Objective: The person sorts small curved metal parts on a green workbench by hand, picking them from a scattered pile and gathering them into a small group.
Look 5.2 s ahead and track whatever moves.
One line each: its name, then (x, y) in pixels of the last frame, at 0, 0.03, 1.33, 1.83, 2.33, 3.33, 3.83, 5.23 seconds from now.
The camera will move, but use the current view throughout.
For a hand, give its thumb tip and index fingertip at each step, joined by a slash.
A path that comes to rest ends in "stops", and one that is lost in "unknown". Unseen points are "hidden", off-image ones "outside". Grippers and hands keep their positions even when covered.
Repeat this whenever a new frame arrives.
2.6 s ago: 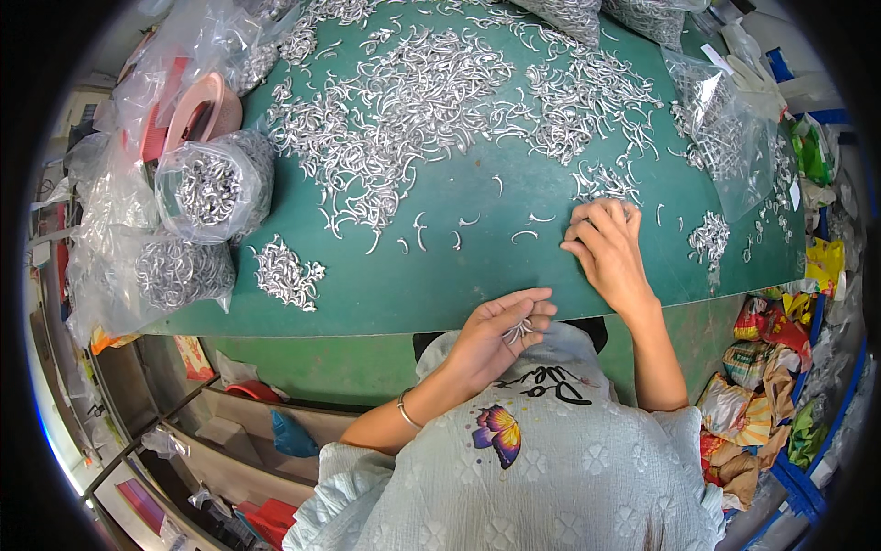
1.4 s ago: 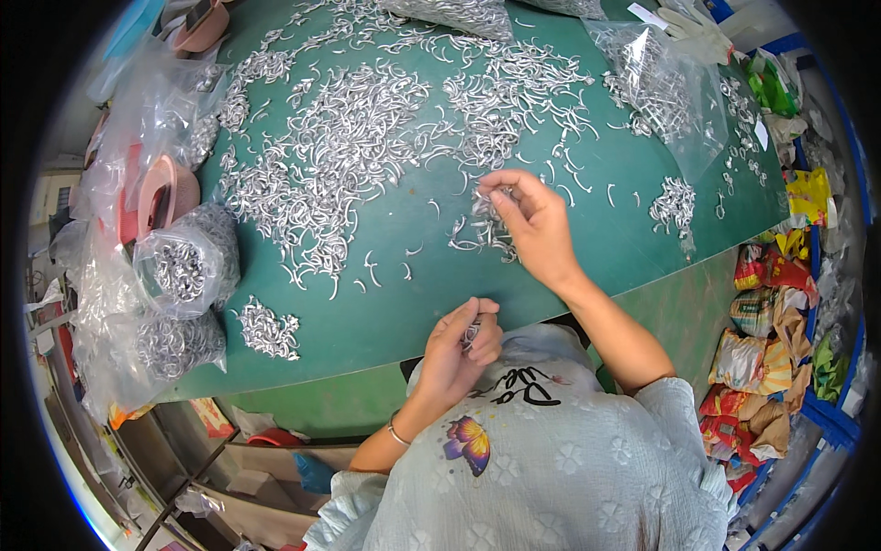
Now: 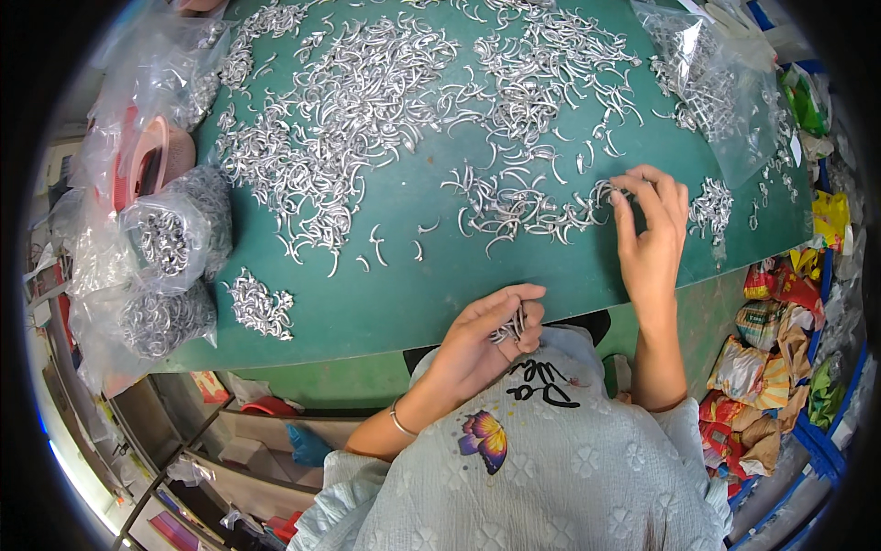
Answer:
bunch of curved silver metal parts: (511, 326) (511, 325) (484, 325) (490, 320) (493, 318) (526, 319) (529, 319) (550, 303)
left hand: (512, 288)/(542, 286) (512, 287)/(541, 282) (485, 288)/(518, 270) (500, 291)/(528, 268) (503, 290)/(532, 267) (537, 290)/(562, 279) (541, 292)/(565, 280) (557, 267)/(585, 261)
right hand: (610, 198)/(612, 182) (606, 201)/(608, 183) (587, 219)/(594, 219) (567, 174)/(585, 175) (674, 168)/(662, 152) (666, 201)/(665, 201) (651, 188)/(664, 191) (653, 222)/(645, 240)

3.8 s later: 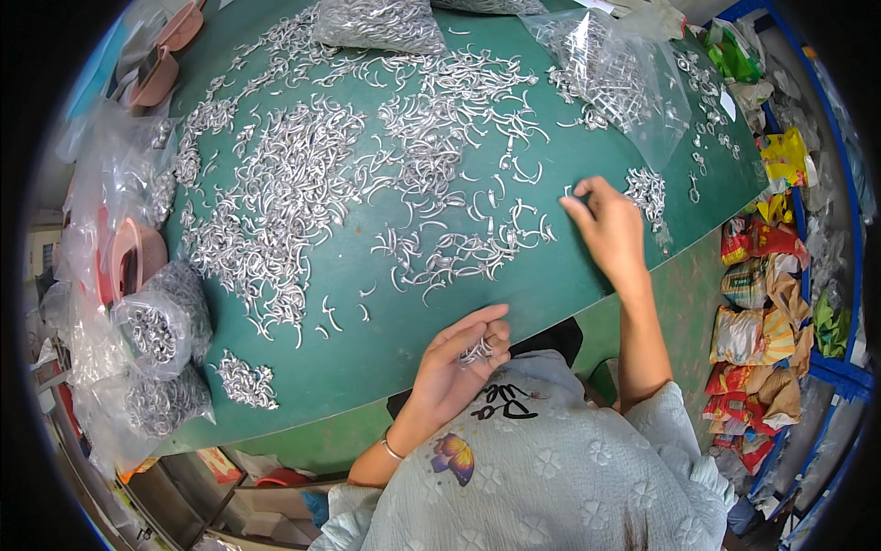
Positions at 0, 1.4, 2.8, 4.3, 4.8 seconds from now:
bunch of curved silver metal parts: (476, 353) (491, 333) (487, 321) (480, 326) (472, 326)
left hand: (480, 326)/(503, 309) (489, 300)/(518, 286) (460, 282)/(511, 267) (465, 286)/(498, 287) (466, 289)/(490, 299)
right hand: (574, 198)/(588, 196) (570, 233)/(567, 252) (529, 295)/(520, 283) (621, 215)/(613, 232) (533, 205)/(543, 209)

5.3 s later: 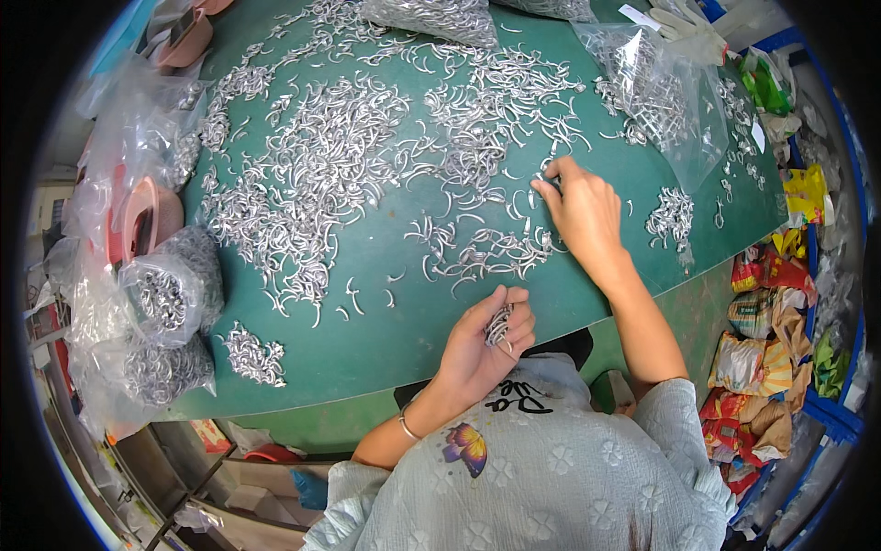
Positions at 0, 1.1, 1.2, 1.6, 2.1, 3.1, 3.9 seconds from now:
bunch of curved silver metal parts: (498, 326) (510, 315) (517, 311) (516, 306) (518, 304) (500, 315) (532, 305)
left hand: (500, 287)/(519, 299) (509, 269)/(538, 264) (514, 269)/(548, 257) (499, 263)/(547, 253) (491, 261)/(547, 252) (503, 271)/(501, 314) (532, 262)/(559, 267)
right hand: (540, 181)/(557, 177) (579, 229)/(572, 237) (572, 234)/(568, 227) (582, 191)/(582, 187) (551, 301)/(547, 287) (570, 153)/(582, 153) (573, 220)/(579, 212)

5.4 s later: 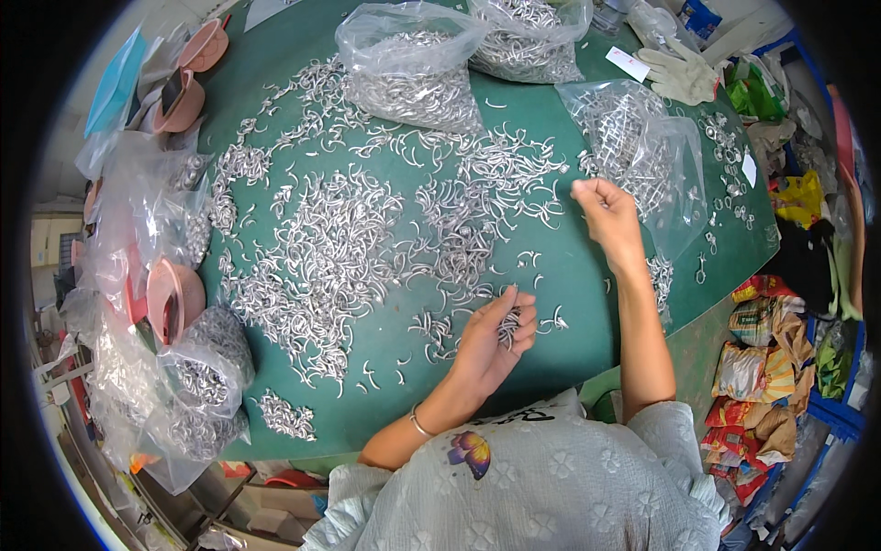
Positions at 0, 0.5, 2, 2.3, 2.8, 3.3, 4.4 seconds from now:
bunch of curved silver metal parts: (508, 328) (509, 326) (504, 328) (503, 328) (506, 333) (493, 341) (481, 380)
small handful of curved silver metal parts: hidden (599, 228) hidden (601, 236) (593, 242) (586, 247) (568, 278)
left hand: (508, 288)/(529, 300) (513, 288)/(531, 300) (502, 294)/(522, 297) (503, 293)/(522, 297) (506, 297)/(525, 301) (494, 305)/(514, 309) (484, 348)/(505, 352)
right hand: (572, 185)/(573, 199) (603, 200)/(589, 201) (540, 183)/(552, 184) (601, 202)/(597, 213) (556, 222)/(563, 218) (552, 244)/(564, 247) (547, 280)/(550, 279)

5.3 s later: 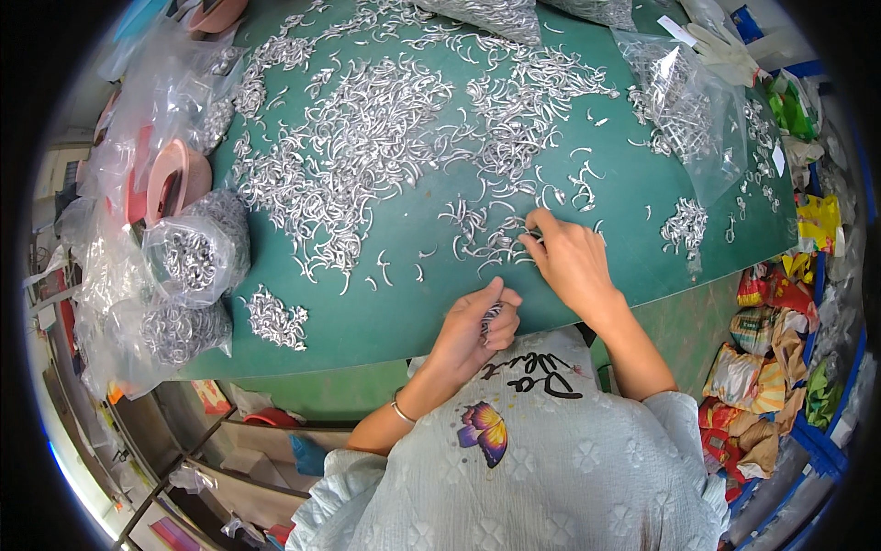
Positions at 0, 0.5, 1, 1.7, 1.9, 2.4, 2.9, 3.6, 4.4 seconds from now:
bunch of curved silver metal parts: (489, 321) (492, 331) (489, 332) (485, 332) (480, 334) (484, 332) (471, 309) (471, 312) (472, 339)
small handful of curved silver metal parts: hidden hidden (578, 248) (576, 242) (552, 260) (568, 265) (608, 185) hidden hidden
left hand: (493, 279)/(511, 305) (501, 292)/(525, 301) (500, 293)/(523, 302) (494, 294)/(515, 305) (488, 296)/(511, 307) (492, 296)/(514, 305) (476, 276)/(500, 284) (476, 272)/(501, 284) (476, 303)/(499, 319)
right hand: (539, 235)/(541, 227) (546, 220)/(552, 219) (556, 228)/(542, 225) (580, 205)/(567, 210) (527, 270)/(535, 264) (582, 230)/(562, 247) (594, 140)/(606, 167) (584, 153)/(579, 112) (535, 208)/(536, 207)

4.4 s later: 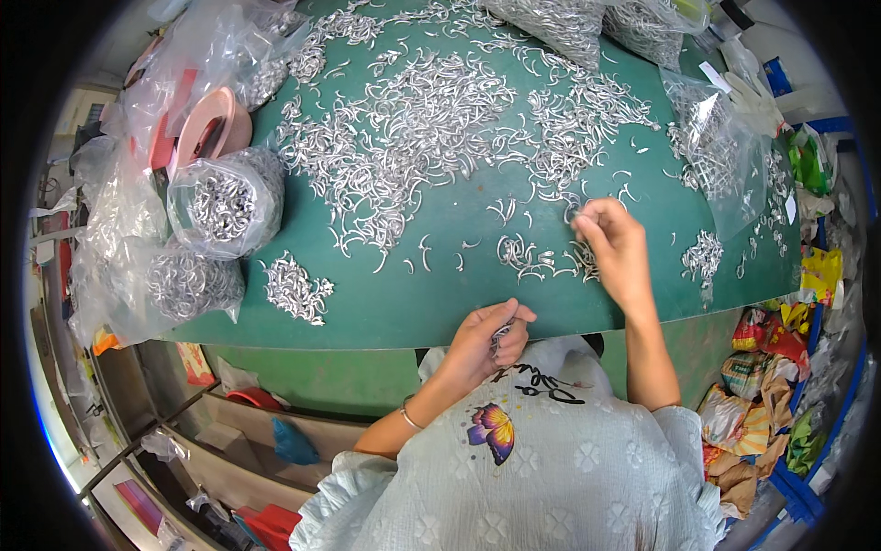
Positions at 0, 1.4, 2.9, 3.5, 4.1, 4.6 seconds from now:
bunch of curved silver metal parts: (501, 335) (501, 330) (454, 300) (482, 323) (490, 328) (507, 332)
left hand: (509, 300)/(529, 318) (512, 294)/(534, 313) (441, 263)/(458, 272) (475, 282)/(492, 308) (487, 288)/(511, 308) (511, 291)/(521, 317)
right hand: (576, 218)/(578, 217) (582, 204)/(569, 208) (524, 330)/(541, 314) (548, 279)/(560, 274) (578, 285)/(575, 277) (581, 274)/(582, 264)

